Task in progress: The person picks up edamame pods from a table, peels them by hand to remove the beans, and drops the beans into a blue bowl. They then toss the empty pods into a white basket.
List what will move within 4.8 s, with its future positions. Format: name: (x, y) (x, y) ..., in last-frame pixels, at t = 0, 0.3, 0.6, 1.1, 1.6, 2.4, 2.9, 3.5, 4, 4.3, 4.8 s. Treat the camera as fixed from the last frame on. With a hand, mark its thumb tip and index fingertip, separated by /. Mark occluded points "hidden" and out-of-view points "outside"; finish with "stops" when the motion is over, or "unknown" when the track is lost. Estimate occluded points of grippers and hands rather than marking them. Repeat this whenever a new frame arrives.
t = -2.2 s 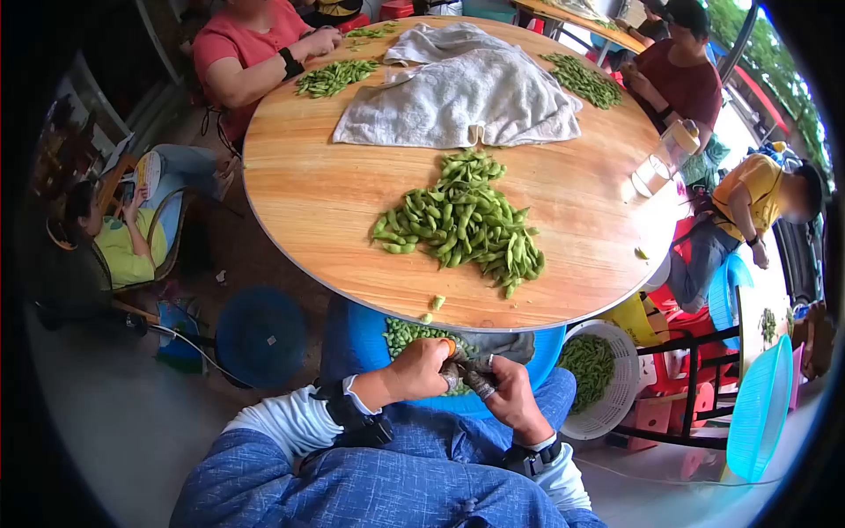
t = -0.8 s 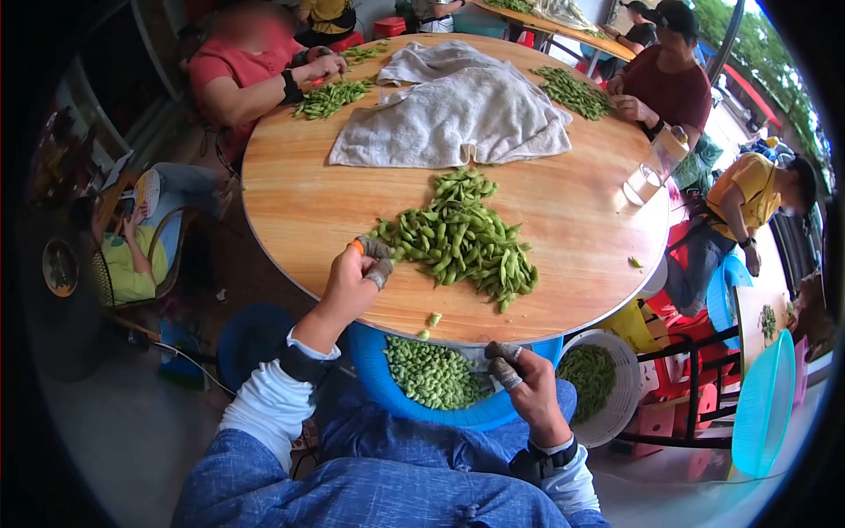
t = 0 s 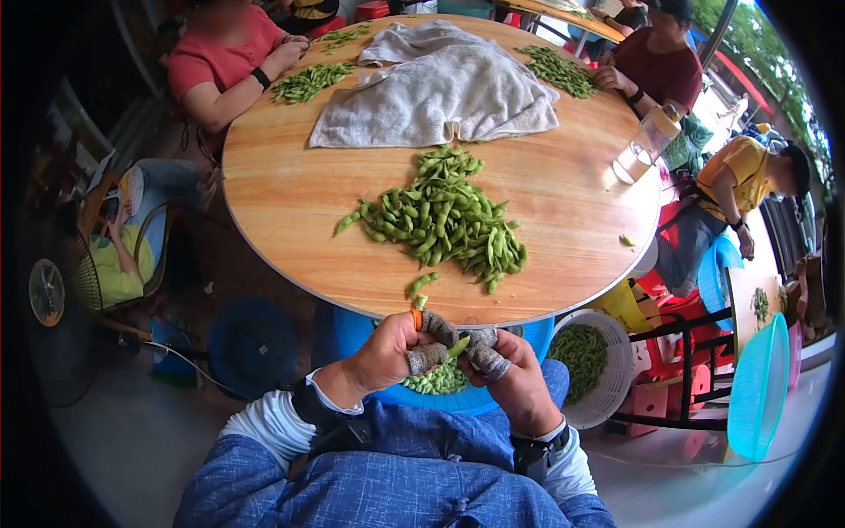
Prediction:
green edamame pod: (457, 348) (459, 350) (463, 343) (466, 345) (464, 347) (448, 349) (476, 353) hidden hidden hidden hidden
green edamame pod: (422, 282) (422, 282) (422, 282) (422, 282) (422, 282) (422, 282) (422, 282) (447, 306) (468, 325) (474, 330) (484, 354)
left hand: (448, 354)/(456, 343) (448, 356)/(456, 348) (454, 353)/(453, 337) (443, 328)/(456, 346) (462, 361)/(462, 345) (446, 358)/(462, 345) (446, 368)/(454, 356) (431, 274)/(428, 265) (448, 305)/(459, 338) (456, 319)/(470, 351) (479, 361)/(477, 366)
right hand: (477, 348)/(464, 347) (474, 350)/(464, 344) (479, 349)/(470, 344) (477, 357)/(465, 341) (471, 358)/(461, 346) (471, 368)/(465, 353) (489, 358)/(487, 349) (524, 348)/(522, 333) (497, 350)/(489, 325) (501, 342)/(496, 324) (502, 348)/(491, 333)

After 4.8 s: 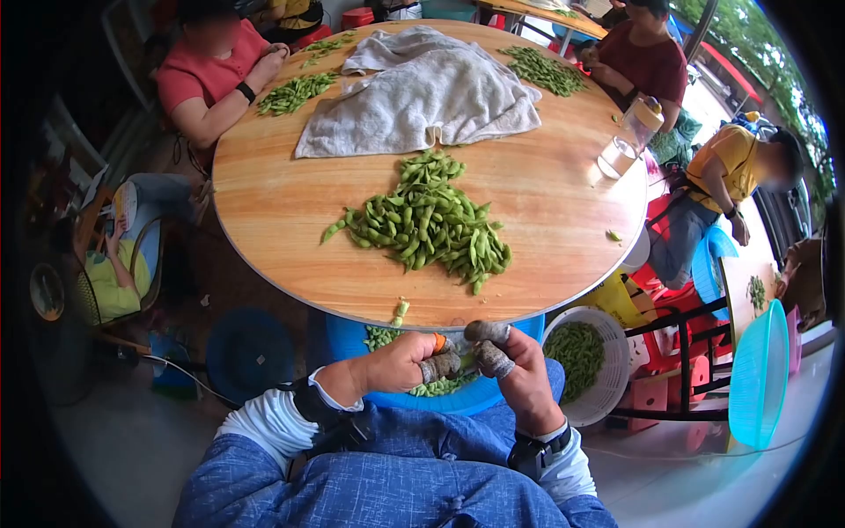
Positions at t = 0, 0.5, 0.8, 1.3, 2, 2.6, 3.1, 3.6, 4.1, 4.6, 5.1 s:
green edamame pod: (467, 354) (468, 343) (470, 344) (466, 345) (464, 346) (455, 346) (444, 348) (446, 348) (446, 351) (451, 361) (505, 356)
left hand: (462, 360)/(461, 366) (458, 351)/(466, 344) (456, 358)/(463, 349) (457, 366)/(455, 351) (453, 359)/(458, 357) (451, 356)/(459, 351) (430, 362)/(451, 348) (438, 353)/(452, 349) (434, 356)/(454, 351) (449, 370)/(460, 354) (435, 376)/(447, 366)
right hand: (484, 347)/(474, 333) (482, 355)/(469, 349) (481, 355)/(471, 348) (476, 356)/(468, 346) (474, 359)/(464, 348) (463, 359)/(456, 347) (458, 358)/(453, 346) (456, 357)/(451, 346) (457, 359)/(454, 350) (457, 370)/(450, 366) (510, 358)/(505, 349)

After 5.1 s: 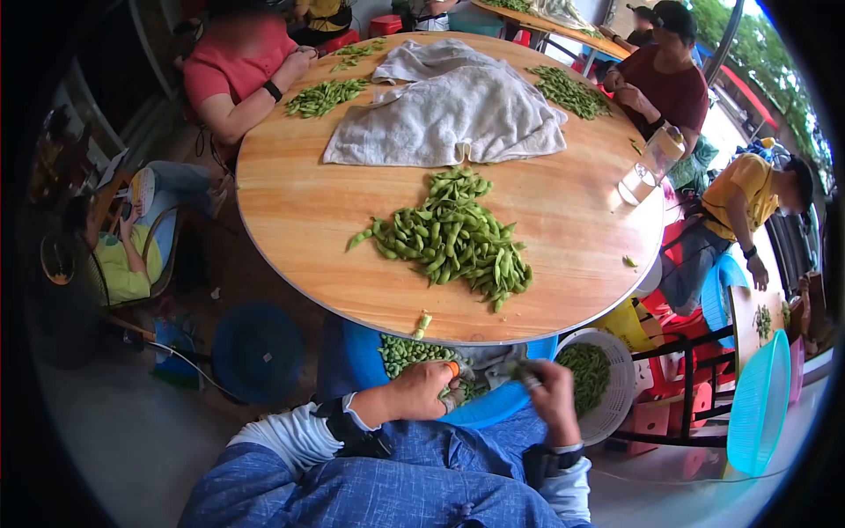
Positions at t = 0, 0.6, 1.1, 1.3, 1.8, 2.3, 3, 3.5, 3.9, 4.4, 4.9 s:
green edamame pod: hidden hidden (463, 249) (489, 332) (496, 357) (489, 357) (488, 358) (484, 356) (478, 355) (492, 356) (489, 352)
left hand: (452, 389)/(464, 380) (451, 245)/(442, 237) (463, 265)/(461, 263) (476, 334)/(473, 342) (482, 363)/(480, 362) (457, 378)/(466, 357) (474, 373)/(480, 373) (482, 369)/(480, 360) (470, 364)/(477, 355) (470, 349)/(479, 348) (473, 375)/(478, 352)
right hand: (524, 376)/(520, 367) (554, 368)/(554, 360) (509, 357)/(506, 342) (503, 354)/(493, 336) (506, 368)/(495, 357) (497, 369)/(489, 356) (500, 366)/(490, 352) (497, 366)/(488, 351) (483, 376)/(481, 364) (503, 362)/(493, 356) (499, 369)/(489, 355)

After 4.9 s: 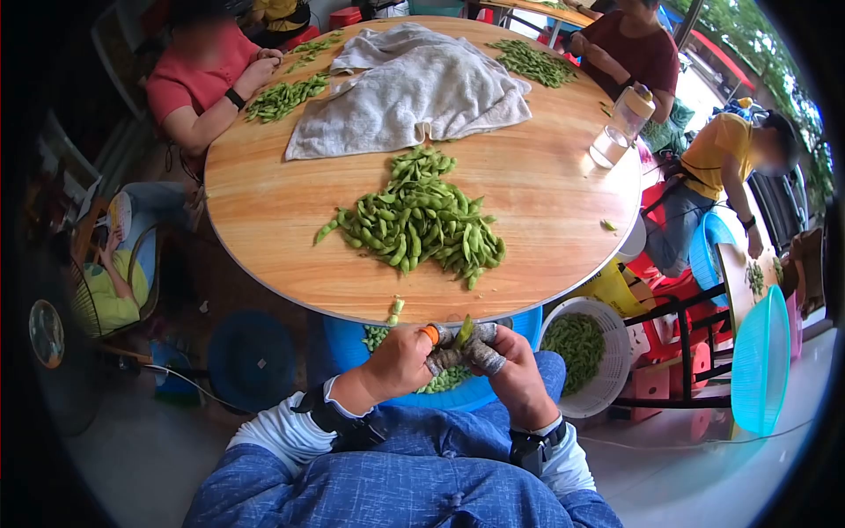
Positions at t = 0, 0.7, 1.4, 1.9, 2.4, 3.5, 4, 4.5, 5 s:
green edamame pod: (463, 331) (467, 331) (469, 335) (469, 341) (466, 341) (454, 335) (437, 337) hidden hidden
left hand: (451, 357)/(453, 332) (446, 361)/(444, 345) (442, 362)/(438, 354) (439, 364)/(439, 356) (445, 366)/(457, 348) (450, 348)/(449, 337) (438, 340)/(443, 336) (417, 332)/(423, 314) (401, 255)/(398, 246)
right hand: (475, 348)/(463, 335) (473, 346)/(465, 333) (476, 351)/(466, 343) (468, 355)/(460, 347) (468, 358)/(458, 346) (459, 357)/(455, 340) (453, 357)/(450, 342) (581, 346)/(582, 340) (558, 345)/(558, 337)

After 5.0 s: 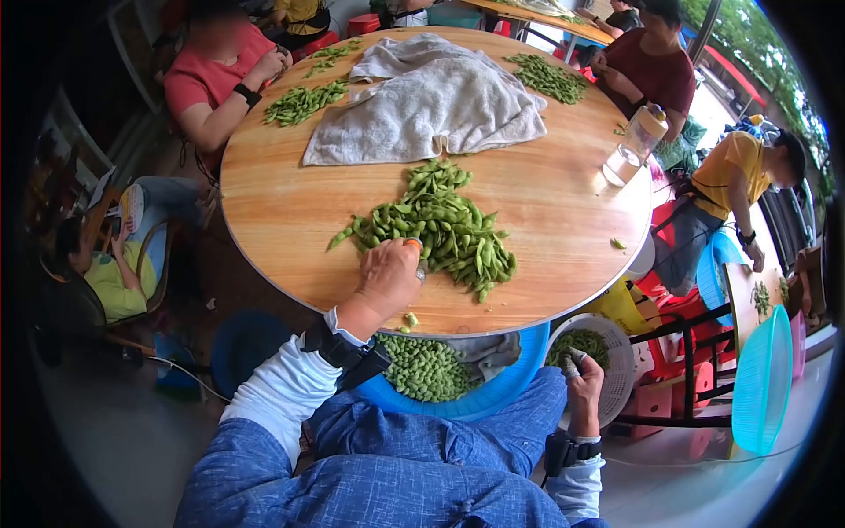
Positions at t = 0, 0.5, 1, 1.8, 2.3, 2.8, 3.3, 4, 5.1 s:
green edamame pod: hidden hidden (468, 310) (471, 337) (467, 333) (470, 345) (471, 346) (466, 347) (461, 337)
left hand: (415, 266)/(412, 256) (411, 260)/(407, 254) (443, 326)/(445, 307) (463, 354)/(465, 358) (463, 361)/(466, 345) (442, 366)/(445, 352) (432, 373)/(439, 357) (457, 360)/(467, 347) (465, 330)/(470, 337)
right hand: (563, 360)/(564, 352) (496, 345)/(492, 328) (482, 318)/(469, 305) (484, 338)/(474, 321) (485, 349)/(475, 334) (483, 356)/(470, 350) (478, 358)/(471, 348) (480, 358)/(468, 346) (473, 361)/(477, 350)

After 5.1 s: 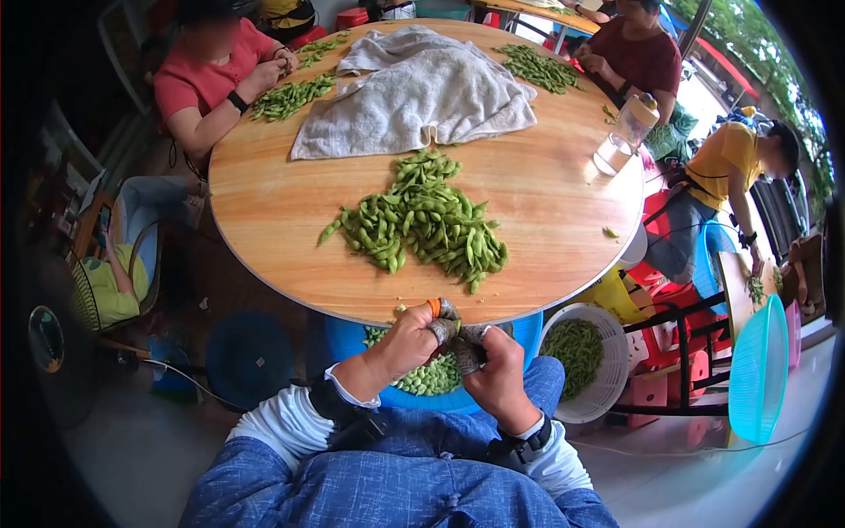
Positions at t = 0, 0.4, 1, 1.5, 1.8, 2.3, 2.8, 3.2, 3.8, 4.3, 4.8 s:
green edamame pod: (453, 329) (451, 328) (468, 316) (472, 326) (475, 336) (468, 337) (464, 332) (458, 327) hidden hidden hidden
left hand: (457, 321)/(463, 328) (453, 328)/(462, 327) (450, 346)/(462, 331) (454, 344)/(459, 335) (455, 352)/(460, 354) (449, 344)/(457, 352) (453, 336)/(454, 333) (454, 330)/(460, 331) (437, 327)/(443, 331) (458, 350)/(456, 354) (458, 349)/(455, 356)
right hand: (466, 353)/(470, 341) (459, 352)/(467, 342) (480, 322)/(474, 322) (483, 328)/(469, 320) (480, 342)/(466, 327) (476, 344)/(464, 328) (472, 336)/(464, 322) (470, 348)/(465, 328) (556, 337)/(550, 328) (477, 360)/(467, 340) (474, 358)/(467, 340)

